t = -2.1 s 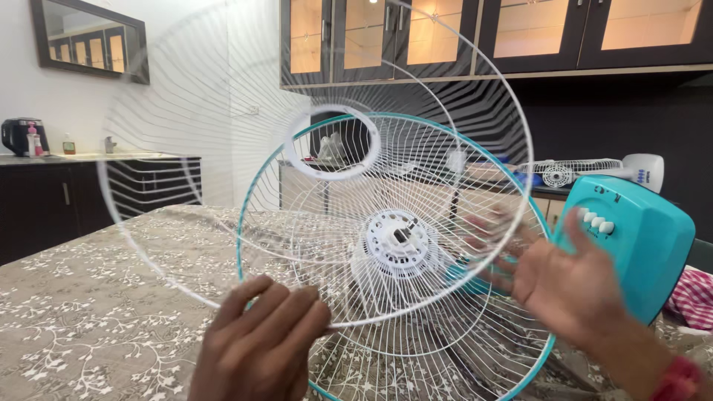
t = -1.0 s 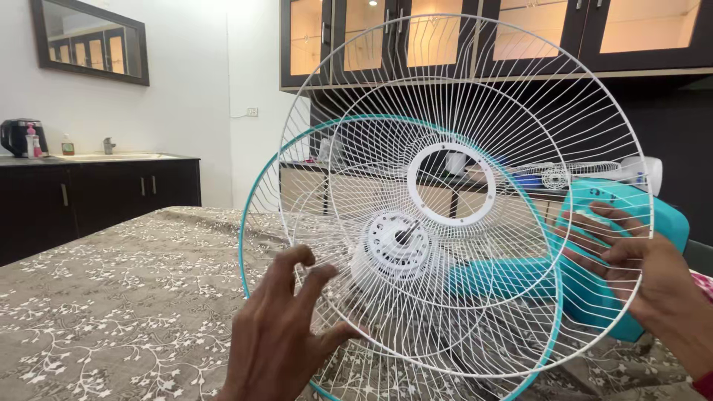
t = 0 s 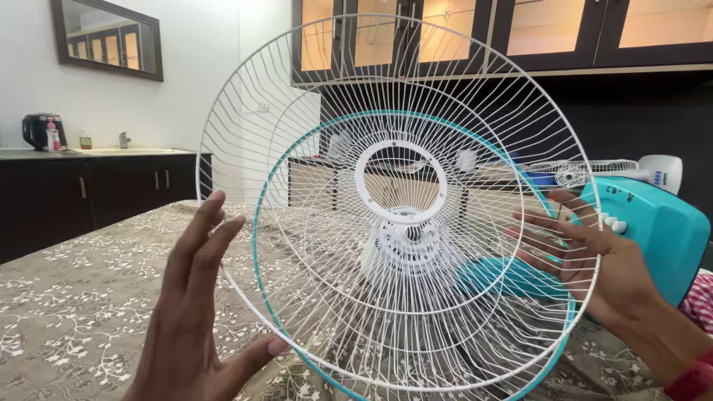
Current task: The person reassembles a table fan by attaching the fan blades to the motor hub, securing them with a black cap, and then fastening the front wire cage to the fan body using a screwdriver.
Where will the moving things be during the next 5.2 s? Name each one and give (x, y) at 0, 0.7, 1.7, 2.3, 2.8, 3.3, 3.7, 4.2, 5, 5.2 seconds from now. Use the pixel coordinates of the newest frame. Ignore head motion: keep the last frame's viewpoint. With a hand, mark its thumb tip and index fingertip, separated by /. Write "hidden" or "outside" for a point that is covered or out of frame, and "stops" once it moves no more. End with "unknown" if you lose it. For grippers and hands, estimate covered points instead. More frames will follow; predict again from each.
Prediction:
white wire front fan cage: (400, 184) (418, 209) (262, 171) hidden hidden (169, 287) stops
translucent three-blade fan propeller: hidden hidden hidden hidden hidden hidden hidden hidden (565, 244) (497, 225)
left hand: (292, 328)/(236, 217) (252, 245)/(218, 213) (53, 254)/(107, 263) unknown
right hand: (568, 223)/(549, 198) (586, 224)/(561, 213) (565, 182)/(503, 178) (555, 197)/(520, 203) (567, 210)/(536, 212) (610, 277)/(611, 278) (705, 331)/outside outside (525, 239)/(542, 193) (470, 221)/(483, 174)

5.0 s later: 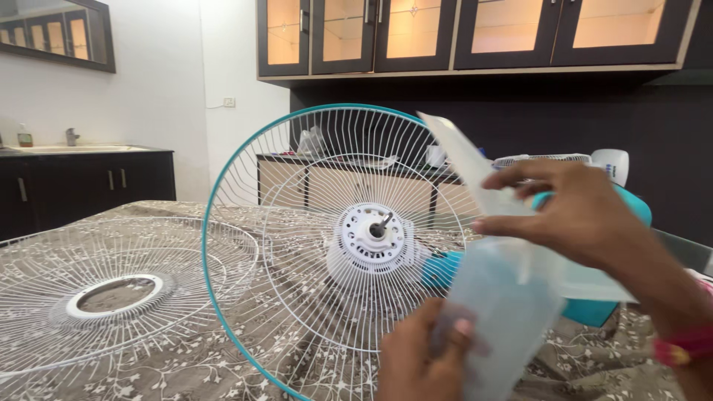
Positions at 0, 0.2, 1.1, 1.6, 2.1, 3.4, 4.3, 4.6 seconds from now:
translucent three-blade fan propeller: (515, 236) (452, 219) (402, 231) (391, 223) (401, 211) (392, 201) (407, 206) (414, 212)
left hand: (472, 317)/(468, 312) (406, 298)/(417, 304) (319, 277)/(315, 282) (302, 267)/(298, 268) (335, 275)/(304, 242) (353, 274)/(309, 225) (381, 293)/(330, 246) (390, 309)/(347, 258)
right hand: (479, 233)/(496, 188) (425, 216)/(439, 169) (414, 214)/(419, 218) (406, 207)/(407, 192) (412, 193)/(417, 172) (406, 198)/(401, 167) (422, 206)/(414, 175) (424, 222)/(420, 176)

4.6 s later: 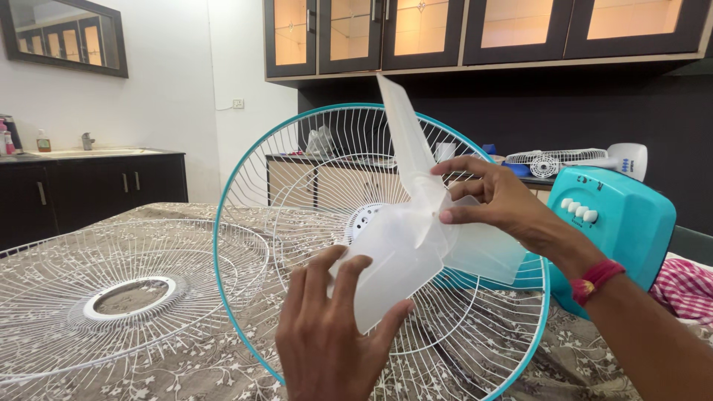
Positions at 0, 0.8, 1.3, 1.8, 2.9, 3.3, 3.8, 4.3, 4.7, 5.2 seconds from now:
translucent three-blade fan propeller: (431, 213) (413, 209) (403, 209) (399, 229) (396, 224) stops
left hand: (408, 313)/(363, 262) (395, 312)/(349, 260) (399, 303)/(344, 260) (372, 304)/(334, 259) (384, 332)/(371, 266) (380, 325)/(368, 263) (398, 325)/(375, 271) (413, 340)/(366, 265) (394, 336)/(360, 252) (398, 333)/(358, 250)
right hand: (441, 223)/(436, 176) (413, 213)/(435, 170) (414, 202)/(413, 184) (420, 223)/(413, 204) (402, 226)/(407, 216) stops

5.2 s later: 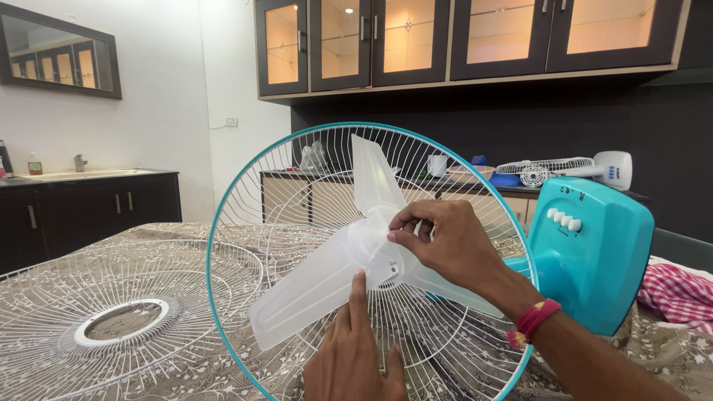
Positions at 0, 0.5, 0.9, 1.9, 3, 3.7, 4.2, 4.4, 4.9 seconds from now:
left hand: (390, 349)/(348, 267) (390, 352)/(348, 269) (386, 322)/(331, 255) (401, 236)/(391, 225) (379, 238)/(378, 228) (387, 232)/(379, 227) stops
right hand: (393, 239)/(394, 230) (394, 239)/(394, 230) (393, 237)/(395, 231) (405, 235)/(401, 194) (387, 246)/(409, 202) (386, 250)/(389, 206) (423, 236)/(416, 224) (420, 238)/(416, 224) (421, 246)/(418, 225)

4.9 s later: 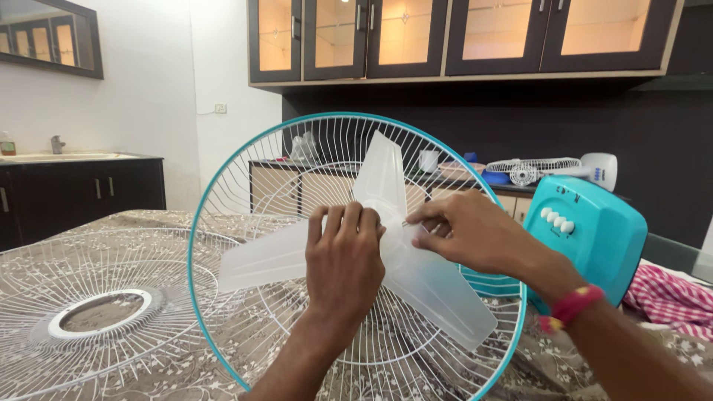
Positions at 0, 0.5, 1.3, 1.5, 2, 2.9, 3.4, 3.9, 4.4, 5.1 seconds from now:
black blade cap: hidden hidden (579, 330) (500, 261) (383, 224) stops
left hand: (377, 228)/(370, 227) (373, 242)/(369, 228) (373, 242)/(367, 231) (371, 242)/(366, 232) (368, 244)/(357, 219) (370, 250)/(360, 215) (371, 250)/(359, 215) (368, 251)/(356, 204) (370, 252)/(359, 226) (370, 249)/(360, 211)
right hand: (413, 242)/(411, 220) (610, 356)/(586, 332) (577, 343)/(557, 312) (498, 288)/(481, 242) (382, 239)/(376, 208) (369, 239)/(378, 208) (377, 237)/(375, 209) (387, 237)/(370, 200) (395, 227)/(377, 184) (397, 221)/(380, 209)

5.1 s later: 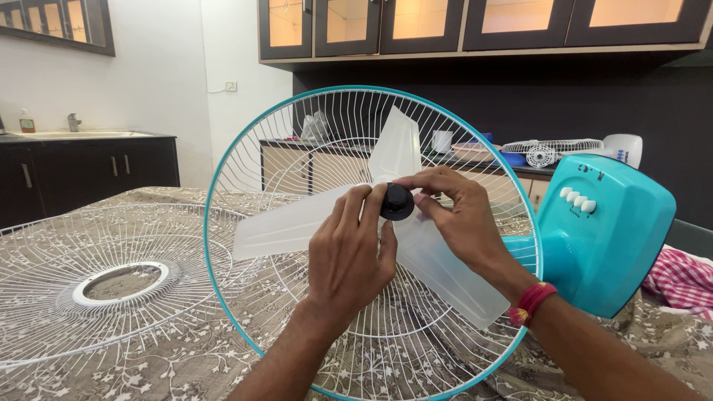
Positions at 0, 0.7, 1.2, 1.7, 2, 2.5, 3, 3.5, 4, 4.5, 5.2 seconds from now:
left hand: (388, 227)/(378, 187) (387, 226)/(379, 191) (387, 225)/(374, 173) (388, 230)/(377, 176) (387, 231)/(377, 179) (389, 232)/(377, 189) (389, 232)/(380, 202) (386, 230)/(374, 182) (388, 231)/(377, 189) (390, 232)/(381, 191) (390, 231)/(377, 184)
right hand: (415, 198)/(398, 186) (392, 210)/(388, 172) (403, 219)/(387, 152) (387, 218)/(401, 138) (384, 218)/(392, 161) (408, 217)/(383, 165) (392, 200)/(402, 183) (409, 189)/(403, 148) (388, 206)/(403, 187) (397, 202)/(387, 170) (399, 208)/(394, 175)

